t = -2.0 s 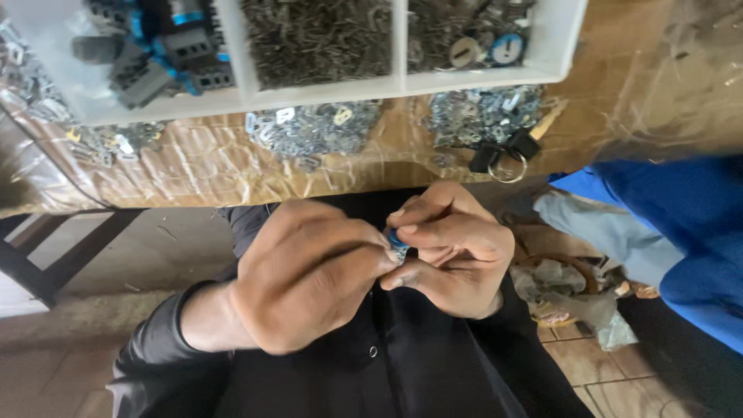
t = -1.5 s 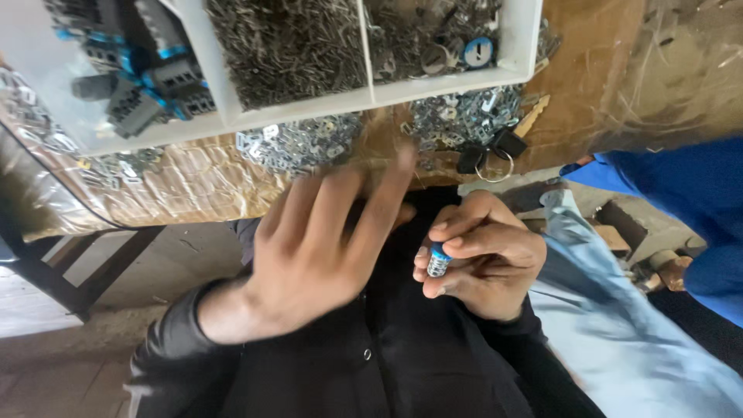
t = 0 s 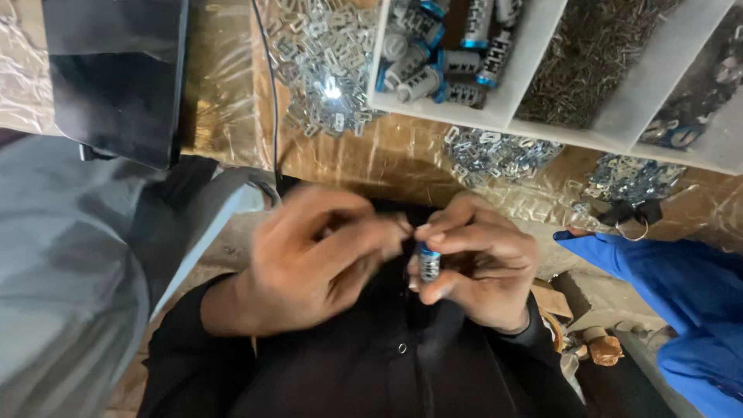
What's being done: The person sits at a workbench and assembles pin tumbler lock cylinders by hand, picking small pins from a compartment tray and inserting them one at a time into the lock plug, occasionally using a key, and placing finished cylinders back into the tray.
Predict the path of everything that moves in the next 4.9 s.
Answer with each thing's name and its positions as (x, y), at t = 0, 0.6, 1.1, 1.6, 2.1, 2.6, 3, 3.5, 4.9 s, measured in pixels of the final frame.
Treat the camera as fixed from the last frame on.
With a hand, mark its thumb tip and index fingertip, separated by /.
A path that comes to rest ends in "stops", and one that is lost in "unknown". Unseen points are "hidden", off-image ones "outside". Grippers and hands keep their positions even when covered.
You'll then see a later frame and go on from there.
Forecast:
grey lock plug with blue cap: (428, 261) (481, 267) (498, 292) (508, 285) (419, 303) (441, 278) (451, 271) (463, 279) (665, 276)
left hand: (400, 232)/(403, 195) (461, 274)/(474, 274) (486, 270)/(523, 255) (472, 270)/(496, 273) (415, 315)/(422, 270) (357, 201)/(368, 180) (348, 176)/(369, 157) (354, 200)/(372, 180) (628, 269)/(648, 245)
right hand: (422, 300)/(429, 249) (472, 296)/(496, 254) (486, 316)/(514, 281) (498, 307)/(524, 269) (423, 319)/(426, 282) (440, 302)/(452, 261) (442, 299)/(466, 257) (452, 301)/(478, 259) (660, 291)/(682, 273)

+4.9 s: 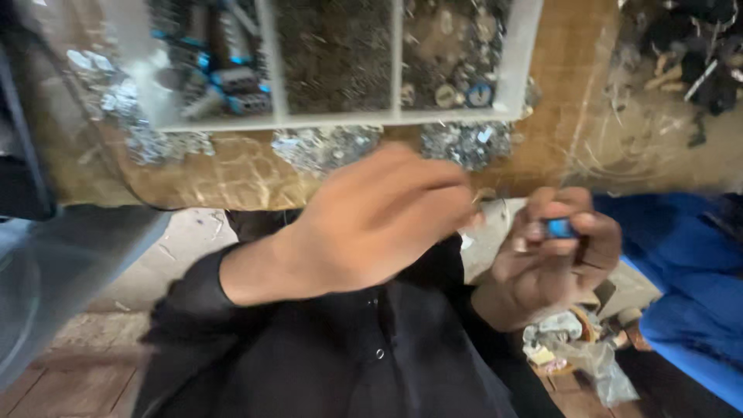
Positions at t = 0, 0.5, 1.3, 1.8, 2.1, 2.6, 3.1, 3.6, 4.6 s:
grey lock plug with blue cap: (558, 229) (310, 252) hidden hidden hidden hidden hidden hidden hidden
grey lock plug with blue cap: hidden hidden hidden (281, 49) outside (426, 8) (418, 24) (418, 35) (378, 57)
left hand: (458, 225)/(450, 197) (271, 275)/(261, 252) (216, 77)/(176, 32) (266, 69)/(262, 37) (321, 84)/(317, 45) (362, 57)/(337, 25) (345, 57)/(357, 21) (360, 58)/(345, 30) (362, 57)/outside
right hand: (556, 244)/(573, 223) (327, 252)/(324, 237) (395, 175)/(426, 59) (366, 61)/outside outside (428, 24)/outside (411, 68)/outside (400, 81)/outside (395, 77)/(389, 41)

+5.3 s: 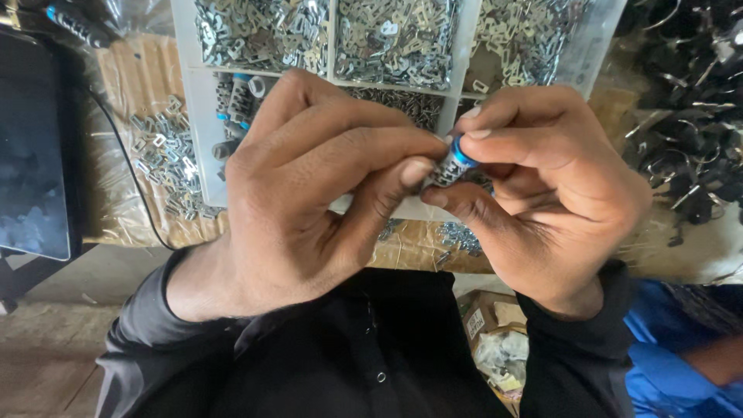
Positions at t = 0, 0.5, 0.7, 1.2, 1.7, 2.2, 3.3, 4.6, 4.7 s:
grey lock plug with blue cap: (455, 161) (451, 163) (459, 157) (451, 161) (449, 183) (469, 146) (468, 163) stops
left hand: (424, 164)/(427, 149) (428, 175)/(423, 154) (423, 174)/(422, 156) (415, 177)/(407, 161) (420, 195)/(418, 183) (412, 169)/(412, 151) (407, 173)/(423, 149) (406, 173)/(403, 160) (414, 179)/(408, 161)
right hand: (448, 183)/(475, 135) (439, 186)/(462, 148) (448, 174)/(477, 129) (439, 179)/(465, 134) (434, 184)/(454, 163) (456, 165)/(491, 118) (449, 179)/(493, 140) (456, 174)/(495, 137) (451, 171)/(493, 144)

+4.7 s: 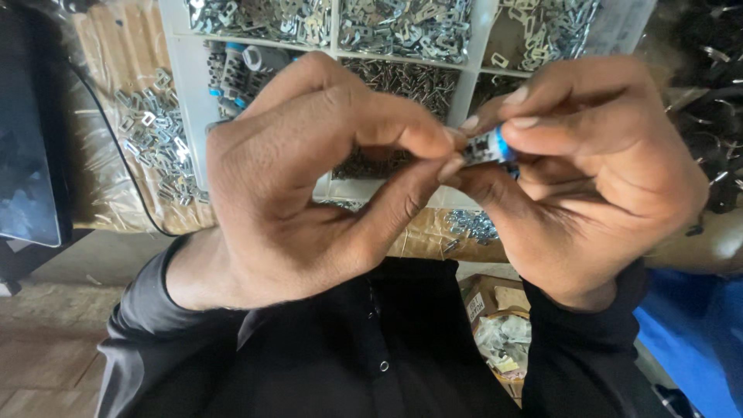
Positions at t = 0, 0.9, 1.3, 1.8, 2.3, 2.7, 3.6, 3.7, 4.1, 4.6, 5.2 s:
grey lock plug with blue cap: (486, 147) (462, 156) (494, 144) (577, 168) (488, 303) (501, 297) (634, 344) (638, 289) (600, 251) (545, 290) (579, 274)
pair of black-headed keys on a ring: hidden hidden hidden hidden hidden hidden hidden (554, 254) (515, 244) stops
left hand: (425, 163)/(420, 143) (424, 166)/(414, 144) (391, 305)/(438, 280) outside/(484, 405) outside outside (484, 301)/(521, 287) (478, 268)/(505, 258) (442, 259)/(463, 253) (412, 271)/(432, 263) (408, 264)/(439, 255)
right hand: (465, 153)/(513, 124) (450, 174)/(486, 141) (469, 173)/(515, 123) (534, 190)/(629, 141) (468, 318)/(502, 297) (476, 312)/(516, 293) (589, 333)/(671, 336) (598, 292)/(674, 284) (567, 258)/(635, 242) (521, 300)/(577, 282) (546, 290)/(616, 270)

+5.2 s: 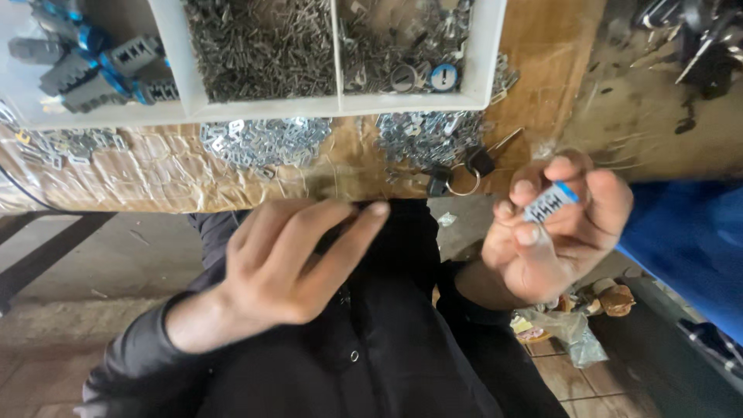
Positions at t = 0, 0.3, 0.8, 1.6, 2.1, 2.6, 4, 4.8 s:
grey lock plug with blue cap: (549, 202) (490, 255) (442, 269) (387, 264) (310, 267) (347, 265) (340, 258) (346, 274)
left hand: (347, 216)/(374, 198) (374, 214)/(390, 191) (344, 207)/(376, 184) (272, 220)/(278, 205) (279, 300)/(284, 280) (259, 212)/(251, 193) (247, 213)/(243, 211) (321, 281)/(327, 274)
right hand: (516, 227)/(590, 189) (471, 276)/(527, 235) (426, 288)/(463, 258) (379, 297)/(405, 235) (318, 292)/(318, 253) (347, 293)/(353, 241) (335, 287)/(348, 239) (352, 301)/(356, 254)

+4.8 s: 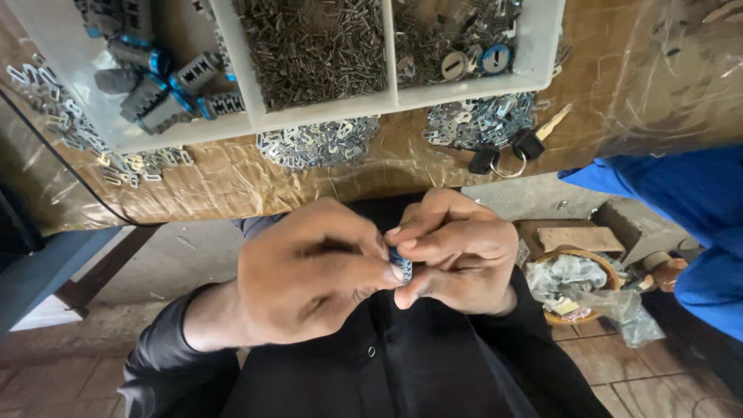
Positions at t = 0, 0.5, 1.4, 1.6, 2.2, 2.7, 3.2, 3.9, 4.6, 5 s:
grey lock plug with blue cap: (401, 265) (441, 261) (413, 248) (404, 232) (466, 241) (438, 266) (430, 250) (411, 281) (433, 262) hidden
left hand: (377, 273)/(385, 266) (376, 231)/(386, 214) (385, 269)/(388, 262) (381, 264)/(389, 251) (416, 183)/(413, 131) (378, 210)/(396, 190) (340, 268)/(364, 259) (401, 294)/(408, 286) (432, 285)/(431, 266) (398, 291)/(405, 284)
right hand: (409, 291)/(409, 245) (446, 294)/(448, 242) (412, 286)/(426, 231) (400, 263)/(409, 225) (466, 268)/(475, 221) (436, 291)/(447, 250) (429, 277)/(446, 226) (419, 316)/(418, 264) (443, 291)/(443, 242) (417, 299)/(409, 260)

